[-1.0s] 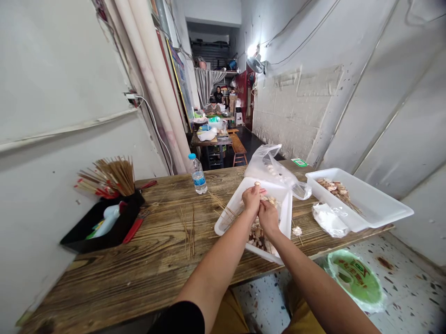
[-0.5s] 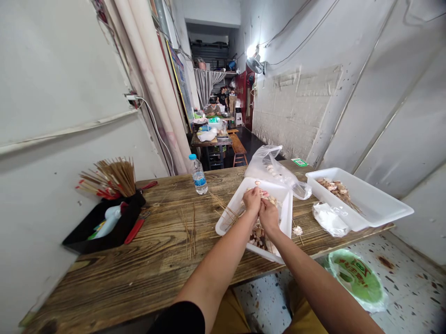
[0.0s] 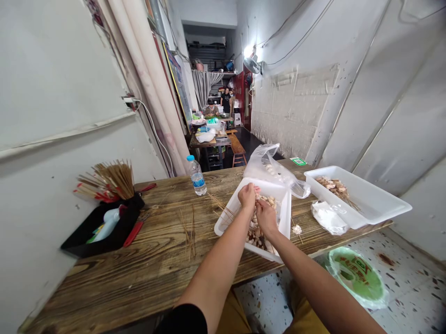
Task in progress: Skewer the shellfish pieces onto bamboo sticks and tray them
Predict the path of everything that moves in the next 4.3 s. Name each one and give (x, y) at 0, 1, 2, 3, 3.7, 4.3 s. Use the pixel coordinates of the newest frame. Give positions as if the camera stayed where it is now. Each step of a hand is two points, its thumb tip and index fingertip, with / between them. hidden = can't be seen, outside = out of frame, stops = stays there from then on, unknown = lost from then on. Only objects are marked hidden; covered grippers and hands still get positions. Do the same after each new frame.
bamboo skewer with shellfish pieces: (260, 196) (303, 185) (268, 205) (262, 201) stops
pale shellfish piece: hidden hidden (261, 193) (255, 186) stops
left hand: (252, 184)/(257, 185) (265, 202)/(268, 202) (263, 189)/(262, 187) (255, 183)/(254, 184) stops
right hand: (259, 205)/(251, 204) (298, 192)/(295, 194) (267, 206)/(267, 210) (265, 207)/(260, 208) stops

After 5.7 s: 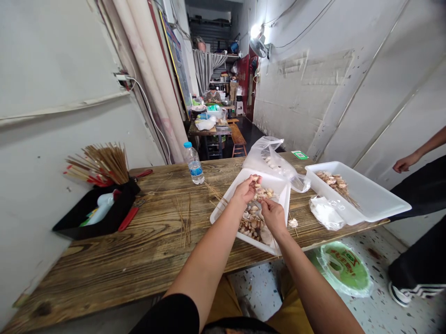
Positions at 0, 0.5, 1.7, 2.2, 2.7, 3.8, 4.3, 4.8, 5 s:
left hand: (254, 176)/(257, 176) (255, 175)/(257, 175) (257, 178)/(258, 175) (259, 179)/(261, 176) (255, 174)/(262, 173) (260, 173)/(268, 176) (260, 174)/(264, 177) (261, 179)/(263, 180) (262, 180)/(264, 181)

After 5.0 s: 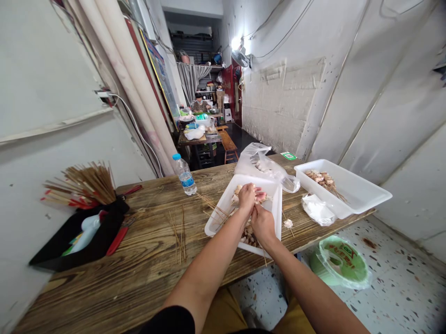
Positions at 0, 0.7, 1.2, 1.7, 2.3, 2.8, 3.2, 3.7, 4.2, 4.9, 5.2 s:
bamboo skewer with shellfish pieces: (256, 199) (256, 199) (263, 186) (264, 187) (260, 191) (257, 192) (257, 193) (256, 197) (256, 198) (297, 192) (291, 198)
pale shellfish piece: hidden hidden (262, 180) (264, 181) (258, 182) (254, 183) hidden hidden hidden hidden hidden
left hand: (253, 184)/(256, 185) (256, 185)/(260, 187) (264, 185)/(268, 193) (261, 183)/(270, 190) (262, 184)/(266, 191) (257, 180)/(262, 186) (256, 181)/(260, 185) (254, 182)/(257, 185) (255, 182)/(259, 187) (266, 207)/(266, 209) (265, 204)/(264, 206)
right hand: (255, 208)/(249, 210) (256, 207)/(251, 208) (264, 200)/(260, 201) (265, 200)/(260, 203) (262, 202)/(257, 204) (259, 204)/(254, 206) (258, 204)/(254, 207) unknown

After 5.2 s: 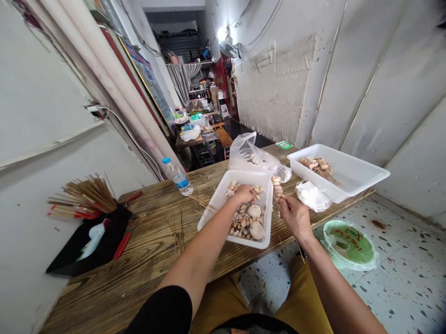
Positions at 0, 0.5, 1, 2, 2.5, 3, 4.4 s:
bamboo skewer with shellfish pieces: (277, 188) (256, 182) (249, 185) (245, 190) stops
pale shellfish piece: (253, 193) (249, 194) (242, 182) (237, 180) (236, 180) (238, 181) (241, 178)
left hand: (258, 196)/(256, 199) (248, 190)/(245, 188) (245, 179)/(241, 177) (237, 174)/(237, 174) (238, 175)/(238, 175) (235, 178)/(232, 178) (237, 176)/(237, 175)
right hand: (282, 199)/(282, 210) (261, 192)/(258, 199) (253, 194)/(252, 200) (250, 197)/(250, 204) stops

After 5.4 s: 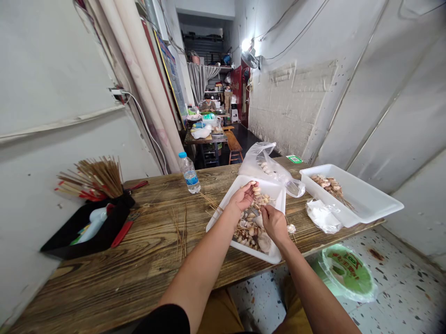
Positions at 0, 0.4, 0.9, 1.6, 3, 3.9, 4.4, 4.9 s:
bamboo skewer with shellfish pieces: (258, 195) (258, 195) (257, 195) (258, 195) (333, 185) hidden hidden hidden
bamboo skewer with shellfish pieces: hidden hidden hidden hidden hidden hidden (252, 197) (268, 182)
left hand: (251, 184)/(253, 182) (252, 184)/(253, 182) (253, 183)/(253, 182) (253, 185)/(256, 184) (260, 202)/(263, 202) (249, 196)/(251, 192) (250, 195)/(252, 193) (251, 191)/(253, 188)
right hand: (263, 208)/(261, 215) (263, 208)/(261, 215) (263, 208)/(261, 215) (264, 208)/(261, 215) (343, 183)/(342, 188) (264, 205)/(263, 208) (253, 210)/(253, 208) (264, 190)/(261, 191)

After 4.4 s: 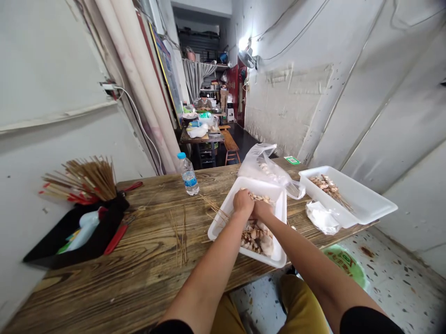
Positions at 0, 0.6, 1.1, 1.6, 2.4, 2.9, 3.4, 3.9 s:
bamboo skewer with shellfish pieces: (253, 199) (270, 184) (259, 181) (254, 183) (250, 183) stops
left hand: (252, 197)/(253, 195) (252, 193)/(255, 190) (260, 183)/(261, 186) (261, 185)/(260, 190) (254, 183)/(257, 187) (250, 180)/(255, 185) stops
right hand: (254, 212)/(254, 210) (265, 192)/(262, 193) (262, 192)/(257, 193) unknown

